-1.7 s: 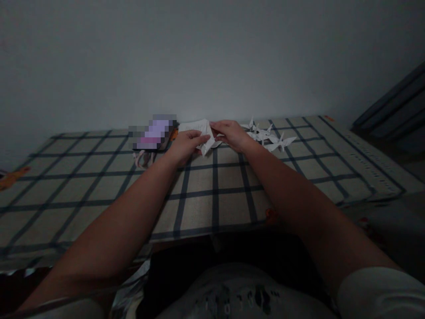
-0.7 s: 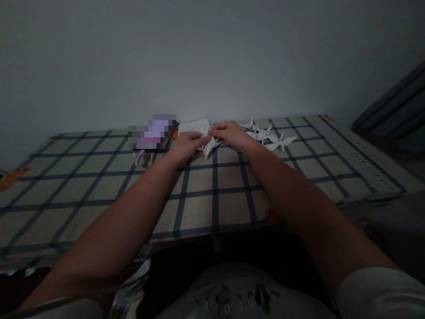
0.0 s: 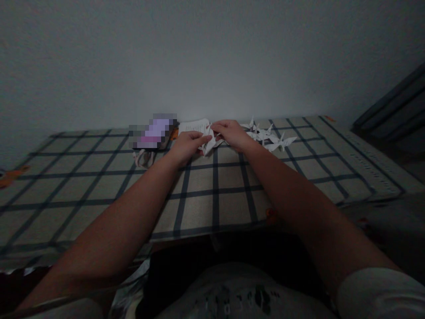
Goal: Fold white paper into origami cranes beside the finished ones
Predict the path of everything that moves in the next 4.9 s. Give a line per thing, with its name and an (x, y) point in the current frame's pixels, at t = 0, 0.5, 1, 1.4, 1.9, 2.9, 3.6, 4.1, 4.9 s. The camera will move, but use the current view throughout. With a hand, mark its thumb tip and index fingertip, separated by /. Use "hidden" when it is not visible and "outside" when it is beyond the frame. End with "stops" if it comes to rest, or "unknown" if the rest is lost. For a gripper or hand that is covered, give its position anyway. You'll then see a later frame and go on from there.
partly folded white paper crane: (210, 141) (210, 140) (205, 136) (201, 132) (200, 131) (190, 126) (206, 131) (205, 132) (211, 138)
left hand: (212, 138)/(209, 143) (211, 136)/(206, 143) (206, 128)/(203, 135) (203, 126)/(199, 131) (203, 126)/(200, 129) (191, 119)/(188, 128) (202, 123)/(201, 127) (205, 127)/(203, 130) (212, 135)/(208, 138)
right hand: (209, 127)/(212, 134) (210, 124)/(211, 131) (204, 131)/(207, 135) (203, 128)/(205, 130) (199, 130)/(206, 141) (196, 131)/(203, 144) (206, 123)/(211, 128) (203, 126)/(208, 129) (209, 119)/(210, 129)

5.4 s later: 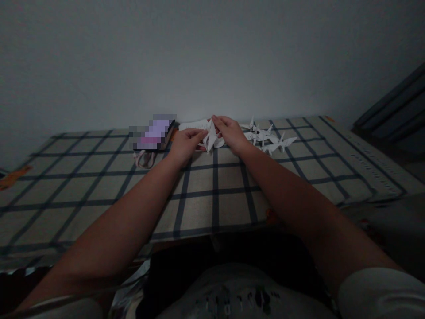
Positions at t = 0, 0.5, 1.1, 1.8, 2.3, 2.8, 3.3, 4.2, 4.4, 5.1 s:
partly folded white paper crane: (211, 136) (206, 131) (209, 130) (212, 126) (213, 125) (205, 132) (205, 139) (206, 132) (206, 129) (208, 126)
left hand: (209, 132)/(209, 134) (205, 126)/(200, 118) (208, 130)/(201, 118) (212, 134)/(211, 127) (212, 140)/(207, 120) (204, 127)/(202, 133) (206, 128)/(204, 133) (205, 126)/(206, 132) (208, 130)/(203, 136) (212, 136)/(208, 138)
right hand: (209, 116)/(209, 124) (204, 130)/(205, 129) (207, 126)/(210, 127) (211, 120)/(213, 124) (213, 119)/(214, 121) (205, 129)/(208, 130) (203, 130)/(209, 135) (205, 127)/(212, 131) (205, 126)/(212, 128) (205, 129)/(213, 133)

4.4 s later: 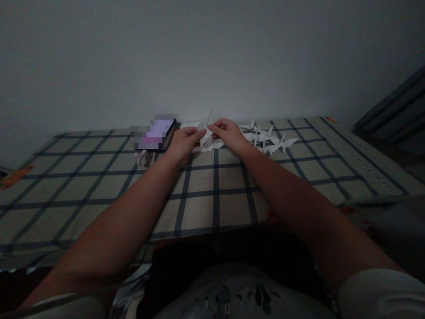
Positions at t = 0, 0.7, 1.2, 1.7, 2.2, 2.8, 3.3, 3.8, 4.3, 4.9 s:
partly folded white paper crane: (207, 129) (209, 127) (209, 124) (213, 128) (215, 126) (210, 132) (208, 133) stops
left hand: (209, 130)/(204, 136) (213, 136)/(209, 139) (209, 129)/(210, 135) (212, 134)/(209, 143) (211, 140)/(214, 135) (211, 136)/(209, 137) (209, 134)/(206, 138) (208, 134)/(203, 140) (205, 131)/(202, 134) (206, 129)/(202, 135)
right hand: (206, 127)/(213, 128) (205, 130)/(214, 133) (209, 123)/(219, 130) (206, 126)/(211, 132) (208, 123)/(212, 128) (210, 119)/(215, 130) (207, 123)/(209, 127) (206, 128)/(208, 130) (206, 130)/(214, 137) (204, 131)/(213, 139)

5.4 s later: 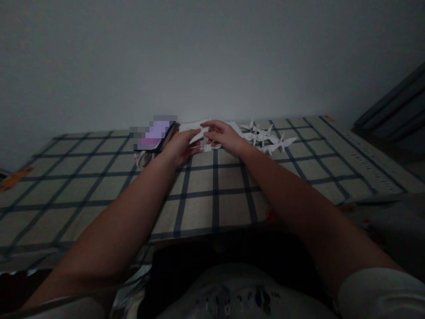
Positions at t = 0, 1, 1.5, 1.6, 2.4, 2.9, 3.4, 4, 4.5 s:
left hand: (202, 131)/(200, 131) (206, 136)/(203, 137) (208, 138)/(207, 139) (207, 136)/(205, 138) (209, 138)/(204, 140) (209, 137)/(202, 139) (208, 136)/(205, 138) (205, 131)/(202, 135) (205, 132)/(198, 137)
right hand: (203, 134)/(201, 126) (206, 133)/(208, 133) (207, 132)/(210, 134) (207, 129)/(210, 127) (207, 130)/(210, 132) (206, 130)/(211, 134) (208, 130)/(213, 136) (204, 132)/(210, 140) (203, 135)/(209, 142)

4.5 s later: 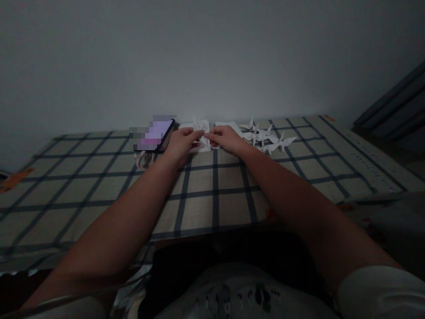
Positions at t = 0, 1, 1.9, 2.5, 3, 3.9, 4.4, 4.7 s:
left hand: (205, 132)/(198, 137) (197, 128)/(193, 130) (203, 133)/(200, 135) (205, 133)/(201, 135) (203, 131)/(199, 133) (205, 133)/(201, 134) (204, 131)/(199, 136) (205, 135)/(202, 138)
right hand: (203, 135)/(209, 142) (204, 136)/(207, 141) (204, 139)/(203, 138) (203, 137)/(204, 137) (205, 131)/(206, 134) (206, 129)/(207, 131) (206, 129)/(208, 129) (205, 129)/(206, 127)

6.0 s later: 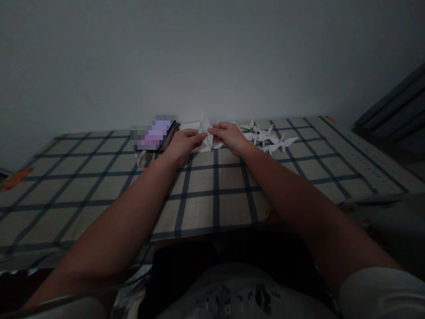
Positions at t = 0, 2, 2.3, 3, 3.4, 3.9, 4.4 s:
partly folded white paper crane: (207, 132) (210, 131) (210, 129) (211, 129) (212, 129) stops
right hand: (206, 129)/(211, 131) (208, 128)/(211, 132) (208, 126)/(211, 130) (213, 125)/(214, 127) (212, 125)/(213, 127) (210, 122)/(212, 125) (211, 121)/(213, 124)

